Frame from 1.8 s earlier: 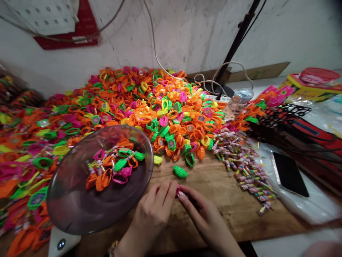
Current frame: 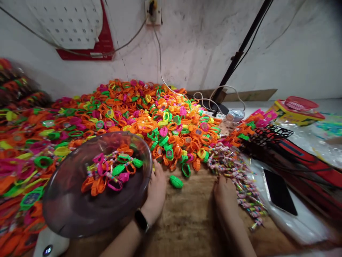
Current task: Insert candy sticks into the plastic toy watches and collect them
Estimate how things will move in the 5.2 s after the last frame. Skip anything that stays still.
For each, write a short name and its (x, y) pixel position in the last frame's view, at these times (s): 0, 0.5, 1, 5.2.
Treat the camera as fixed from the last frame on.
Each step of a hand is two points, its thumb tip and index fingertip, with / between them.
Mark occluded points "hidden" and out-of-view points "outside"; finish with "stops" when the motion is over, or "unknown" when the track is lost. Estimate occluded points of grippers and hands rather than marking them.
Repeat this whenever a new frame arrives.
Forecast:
yellow toy watch: (154, 169) (176, 182) (169, 183) (104, 204)
wrapped candy stick: hidden (210, 182) (185, 188) (121, 199)
green toy watch: (176, 182) (176, 182) (176, 182) (171, 189)
left hand: (159, 178)/(164, 164) (178, 189)/(178, 189) (170, 195)/(180, 188) (173, 192)/(164, 178)
right hand: (220, 184)/(215, 182) (211, 181)/(211, 177) (188, 191)/(184, 182) unknown

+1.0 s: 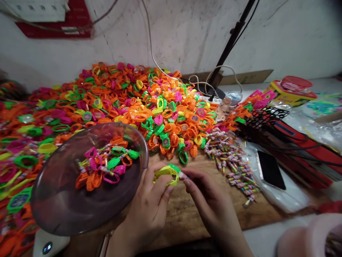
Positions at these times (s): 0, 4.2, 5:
yellow toy watch: (166, 174) (100, 199) (100, 199)
wrapped candy stick: (182, 176) (118, 192) (118, 192)
green toy watch: (175, 169) (169, 179) (174, 177)
left hand: (168, 186)/(177, 179) (170, 183)/(161, 169) (175, 177)/(169, 164)

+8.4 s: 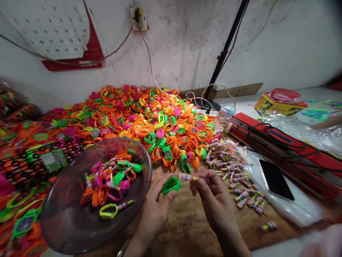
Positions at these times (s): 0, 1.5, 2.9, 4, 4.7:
orange toy watch: hidden hidden (190, 176) (179, 180) (175, 187)
wrapped candy stick: hidden hidden (198, 178) (192, 183) (185, 192)
left hand: (174, 188)/(173, 174) (142, 177)/(134, 162) (191, 182)/(188, 171) (184, 180)/(180, 177) (181, 187)/(178, 184)
right hand: (199, 179)/(198, 179) (202, 174)/(201, 164) (200, 177)/(197, 179) (189, 189)/(190, 181) (186, 187)/(188, 194)

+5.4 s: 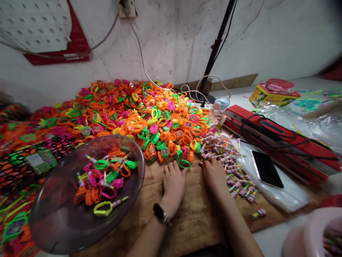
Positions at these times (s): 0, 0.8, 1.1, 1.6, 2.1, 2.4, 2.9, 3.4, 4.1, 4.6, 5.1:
green toy watch: (184, 164) (173, 175) (174, 181) (174, 184) (172, 192) (155, 180) hidden hidden hidden hidden hidden
wrapped candy stick: (201, 164) (191, 170) (181, 177) (180, 184) (171, 183) (165, 181) hidden hidden hidden hidden hidden
orange toy watch: hidden hidden hidden hidden hidden hidden hidden (165, 161) (169, 168) (178, 174) (176, 184)
wrapped candy stick: hidden hidden hidden hidden hidden hidden hidden (180, 171) (181, 170) (191, 173) (186, 189)
left hand: (181, 168)/(177, 163) (180, 180)/(178, 179) (181, 185)/(183, 185) (175, 188)/(177, 189) (168, 189)/(172, 192) (154, 180)/(153, 173) (163, 159)/(161, 158) (167, 163)/(167, 162) (168, 171)/(169, 169) (179, 182)/(182, 182) (175, 187)/(176, 195)
right hand: (203, 163)/(202, 166) (192, 175)/(189, 167) (184, 180)/(180, 176) (182, 192)/(179, 188) (173, 191)/(177, 198) (171, 183)/(174, 178) (207, 155)/(202, 154) (178, 171)/(177, 164) (182, 170)/(180, 169) (191, 176)/(188, 169) (184, 187)/(183, 183)

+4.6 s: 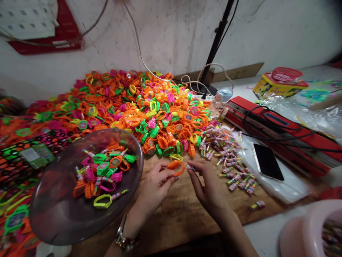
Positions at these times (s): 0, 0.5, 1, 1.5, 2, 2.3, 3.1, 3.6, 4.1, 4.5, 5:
orange toy watch: (176, 168) (174, 178) (101, 161) hidden hidden hidden hidden hidden hidden hidden hidden
wrapped candy stick: (189, 167) (184, 183) hidden hidden hidden hidden hidden hidden hidden hidden hidden
yellow toy watch: (176, 158) (176, 158) (176, 158) (174, 160) (170, 164) (164, 165) (163, 169) (154, 163) (109, 150) stops
wrapped candy stick: hidden hidden hidden (203, 157) (187, 169) (178, 170) (172, 175) (168, 171) hidden hidden hidden
green toy watch: hidden hidden hidden hidden hidden hidden hidden hidden (164, 155) (164, 155) (173, 159)
wrapped candy stick: hidden hidden hidden hidden hidden hidden hidden hidden hidden (197, 157) (187, 165)
left hand: (176, 176)/(180, 176) (173, 181)/(174, 189) (126, 169)/(119, 160) (181, 164)/(178, 166) (172, 167)/(172, 167) (170, 168)/(169, 164) (168, 172)/(169, 174) (155, 169)/(156, 172) (135, 161)/(121, 150) (170, 167)/(175, 151) (174, 162)/(172, 155)
right hand: (189, 170)/(186, 163) (182, 181)/(181, 177) (197, 162)/(197, 150) (206, 159)/(203, 158) (190, 171)/(186, 165) (179, 174)/(178, 168) (171, 175)/(172, 175) (164, 173)/(165, 164) unknown

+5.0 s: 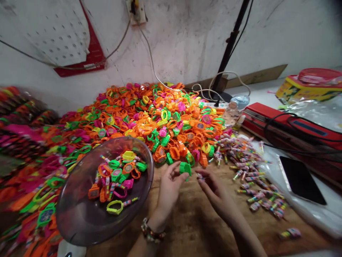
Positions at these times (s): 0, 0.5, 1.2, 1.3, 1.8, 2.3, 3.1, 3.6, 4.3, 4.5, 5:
green toy watch: (185, 168) (180, 172) (178, 178) (179, 182) (155, 175) (109, 182) hidden hidden hidden hidden hidden
wrapped candy stick: (200, 176) (189, 177) (178, 178) (176, 178) (168, 179) hidden hidden hidden hidden hidden hidden
orange toy watch: hidden hidden hidden hidden hidden hidden (176, 173) (172, 182) (162, 177) (164, 177) (167, 179)
wrapped candy stick: hidden hidden hidden hidden hidden hidden (209, 168) (184, 181) (173, 187) (174, 189) (177, 185)
left hand: (187, 172)/(185, 164) (180, 176)/(181, 174) (177, 184)/(182, 186) (177, 185)/(181, 190) (153, 179)/(153, 181) (165, 158)/(166, 150) (172, 168)/(174, 166) (171, 173)/(174, 175) (159, 177)/(158, 170) (158, 175)/(161, 169) (163, 181)/(165, 166)
right hand: (200, 179)/(196, 172) (192, 182)/(186, 174) (186, 186)/(182, 179) (184, 187)/(184, 186) (185, 183)/(189, 172) (221, 166)/(222, 168) (212, 170)/(207, 164) (189, 183)/(184, 179) (169, 190)/(166, 188) (167, 190)/(166, 190) (175, 187)/(173, 186)

